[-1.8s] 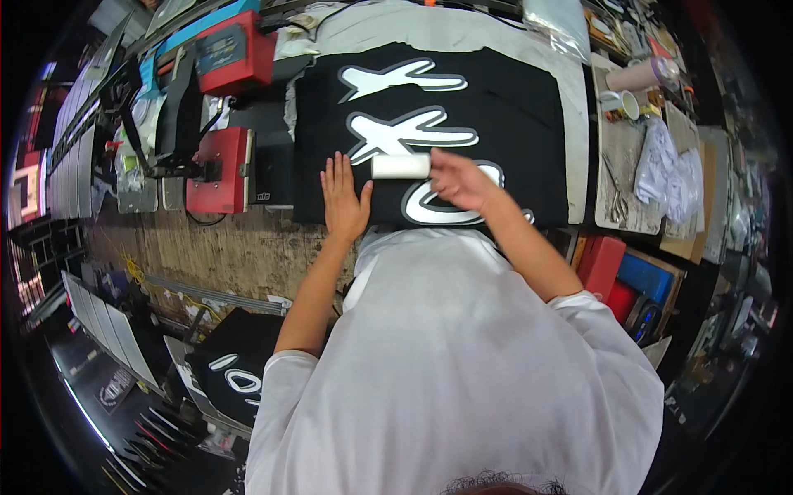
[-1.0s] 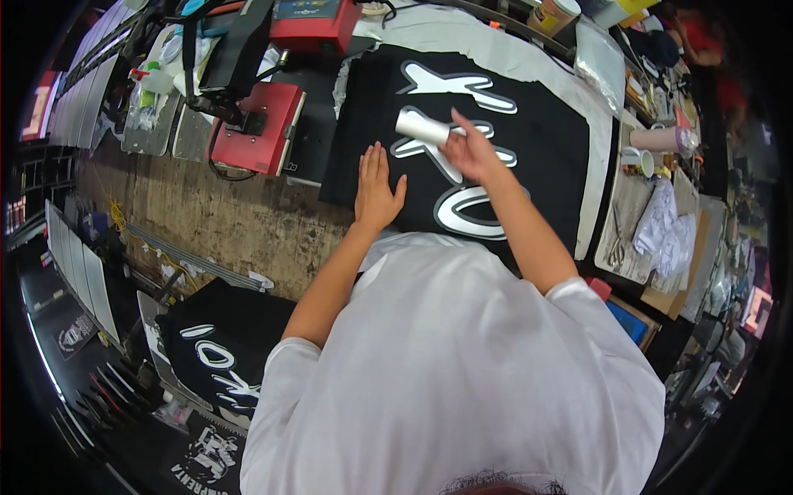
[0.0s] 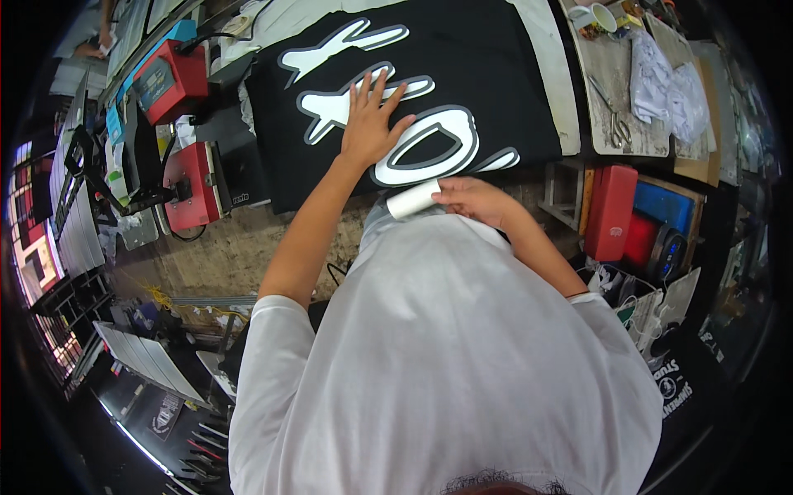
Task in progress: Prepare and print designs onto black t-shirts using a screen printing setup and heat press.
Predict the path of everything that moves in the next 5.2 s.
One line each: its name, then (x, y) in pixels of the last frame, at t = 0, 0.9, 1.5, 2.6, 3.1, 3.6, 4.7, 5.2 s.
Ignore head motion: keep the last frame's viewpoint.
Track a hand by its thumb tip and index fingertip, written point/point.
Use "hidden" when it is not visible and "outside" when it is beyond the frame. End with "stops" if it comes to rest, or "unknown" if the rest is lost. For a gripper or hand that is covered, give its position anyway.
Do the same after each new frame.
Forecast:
white lint roller: (414, 199) (465, 194) (485, 181) (501, 66) (482, 58) (421, 84) (347, 105) (305, 102)
left hand: (413, 113)/(407, 80) (438, 110)/(432, 74) (456, 108)/(450, 71) (371, 148)/(343, 117) (371, 147)/(344, 117) (349, 147)/(320, 123) (344, 155)/(312, 131) (336, 159)/(295, 139)
right hand: (430, 192)/(423, 194) (478, 195)/(472, 185) (490, 158)/(495, 165) (536, 57)/(508, 65) (530, 48)/(489, 59) (461, 52)/(432, 79) (364, 60)/(353, 93) (329, 58)/(320, 86)

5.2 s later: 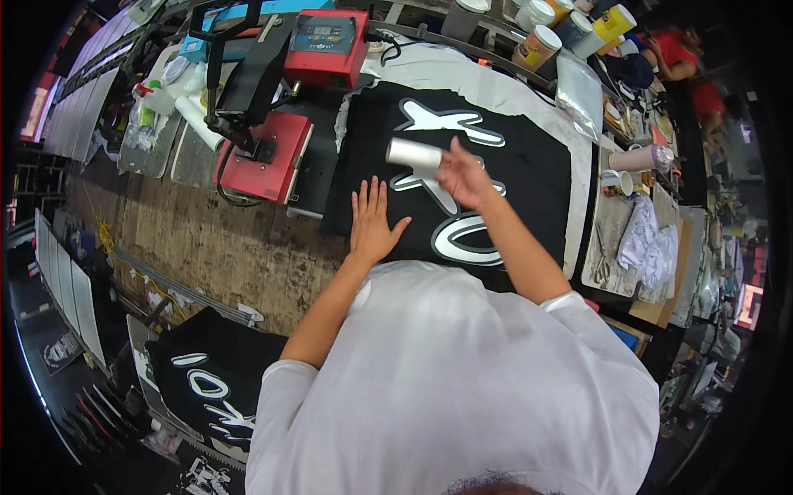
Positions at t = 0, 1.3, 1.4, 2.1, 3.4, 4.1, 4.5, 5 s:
white lint roller: (414, 155) (447, 274) (448, 275) (441, 265) (503, 263) (527, 281) (511, 233) (545, 146)
left hand: (407, 215)/(381, 179) (423, 197)/(426, 173) (423, 197)/(425, 172) (424, 204)/(415, 173) (421, 203)/(410, 174) (420, 203)/(411, 174) (424, 213)/(422, 185) (403, 205)/(385, 173)
right hand: (457, 135)/(432, 150) (470, 265)/(458, 267) (472, 265)/(459, 267) (435, 260)/(447, 253) (514, 239)/(516, 254) (545, 281)/(541, 272) (536, 248)/(525, 235) (569, 157)/(552, 153)

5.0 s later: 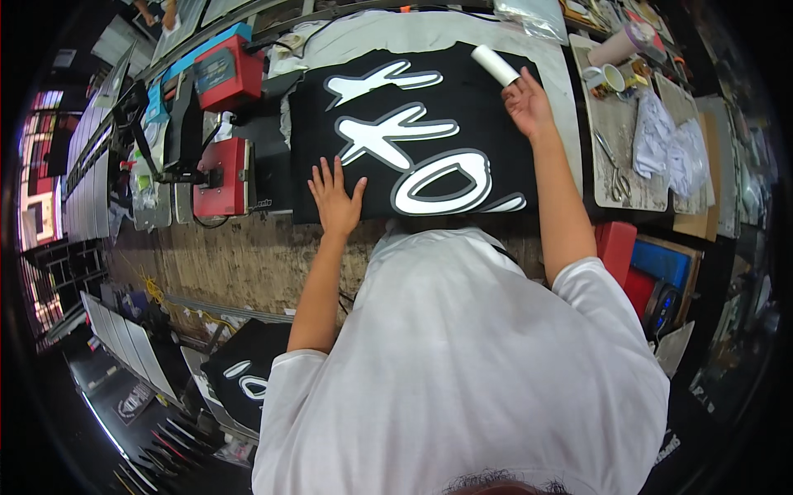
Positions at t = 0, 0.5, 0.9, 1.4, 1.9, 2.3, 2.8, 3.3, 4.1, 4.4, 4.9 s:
white lint roller: (494, 64) (403, 72) (578, 100) (575, 129) (574, 133) (574, 133) (574, 133) (574, 133) hidden hidden hidden
black t-shirt with white KOI print: (248, 374) (248, 374) (248, 374) (248, 374) (248, 374) (248, 374) (248, 374) (248, 374) (248, 374) (248, 374) (257, 401)
left hand: (363, 176)/(336, 152) (366, 176)/(337, 153) (364, 176)/(337, 153) (379, 193)/(364, 171) (384, 320)/(378, 340) (400, 348)/(390, 338) (364, 341)/(364, 335) (342, 349)/(349, 350) (339, 334)/(348, 350) (281, 362)/(305, 360) (321, 414)/(327, 416)
right hand: (523, 66)/(505, 69) (426, 56)/(412, 72) (567, 90)/(575, 95) (570, 119)/(581, 119) (495, 177)/(506, 150) (482, 181)/(496, 148) unknown

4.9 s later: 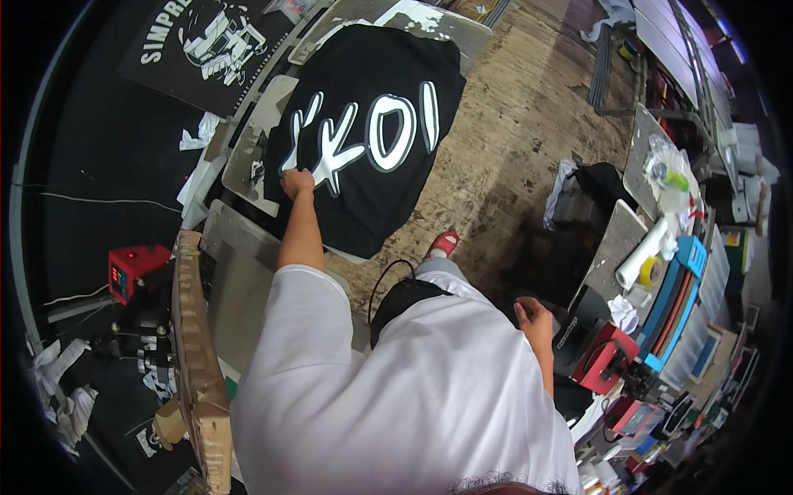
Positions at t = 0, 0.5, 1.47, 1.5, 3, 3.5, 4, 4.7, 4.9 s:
black t-shirt with white KOI print: (378, 136) (375, 135) (457, 273) (454, 275) (319, 452) (307, 414) (315, 344) (353, 356) (361, 348)
left hand: (304, 166)/(298, 169) (334, 148)/(327, 148) (398, 262)/(397, 256) (388, 268)/(388, 263) (309, 493)/(296, 483) (272, 444)/(258, 435) (243, 360)/(237, 353) (266, 370)/(265, 370) (282, 373)/(283, 376)
right hand: (518, 303)/(520, 299) (525, 261)/(526, 257) (504, 256)/(506, 238) (502, 258)/(504, 240) (348, 339)/(344, 317) (277, 277)/(277, 270) (274, 226)/(263, 218) (296, 241)/(297, 222) (314, 246)/(318, 226)

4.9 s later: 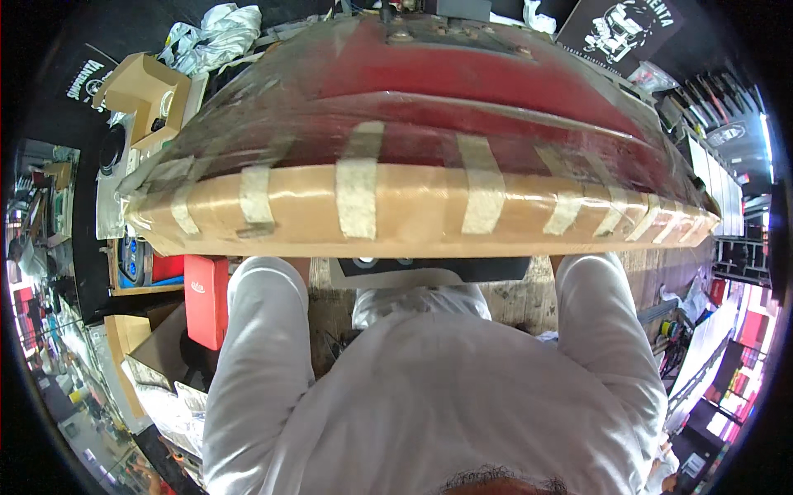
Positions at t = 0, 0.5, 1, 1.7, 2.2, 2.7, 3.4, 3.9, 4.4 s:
black t-shirt with white KOI print: (434, 267) (423, 214) (432, 179) (433, 180) (429, 178) (433, 184) (428, 180) (427, 177) (428, 170)
left hand: (307, 190)/(300, 193) (309, 221)/(313, 233) (343, 250)/(331, 253) (334, 257)/(326, 258) (330, 261)/(325, 261) (433, 280)/(425, 240) (421, 267)/(396, 227) (387, 217)/(344, 183) (336, 198)/(318, 192)
right hand: (526, 173)/(538, 169) (538, 207)/(528, 227) (530, 236)/(516, 226) (533, 272)/(531, 280) (527, 272)/(524, 275) (436, 282)/(442, 247) (462, 176)/(487, 143) (477, 180)/(505, 150) (511, 176)/(518, 175)

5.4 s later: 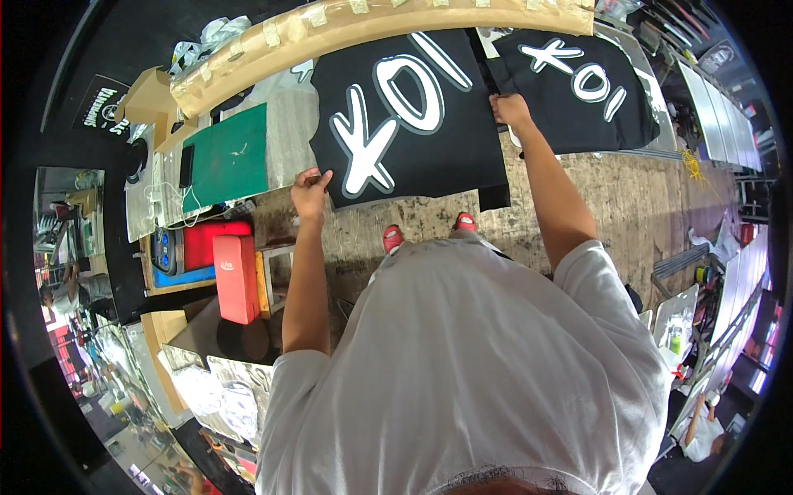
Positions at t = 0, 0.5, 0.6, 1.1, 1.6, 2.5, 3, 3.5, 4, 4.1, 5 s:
red heat press upper platen with lever and taped edges: (384, 16) (384, 16) (384, 16) (373, 15) (379, 31) (401, 104) (407, 113) (404, 105) (405, 97) (407, 98) (404, 114)
left hand: (330, 168)/(319, 166) (326, 169)/(317, 172) (323, 171)/(314, 173) (377, 177)/(346, 156) (351, 182)/(321, 167) (455, 196)/(449, 128) (449, 187)/(443, 133) (444, 173)/(422, 114) (440, 157)/(421, 109) (440, 154)/(423, 114) (438, 172)/(416, 136)
right hand: (489, 94)/(492, 104) (628, 93)/(624, 99) (702, 73)/(697, 59) outside outside (414, 176)/(401, 133) (412, 173)/(406, 126) (409, 160)/(410, 121) (408, 152)/(407, 130) (409, 152)/(411, 138) (411, 179)/(411, 161)

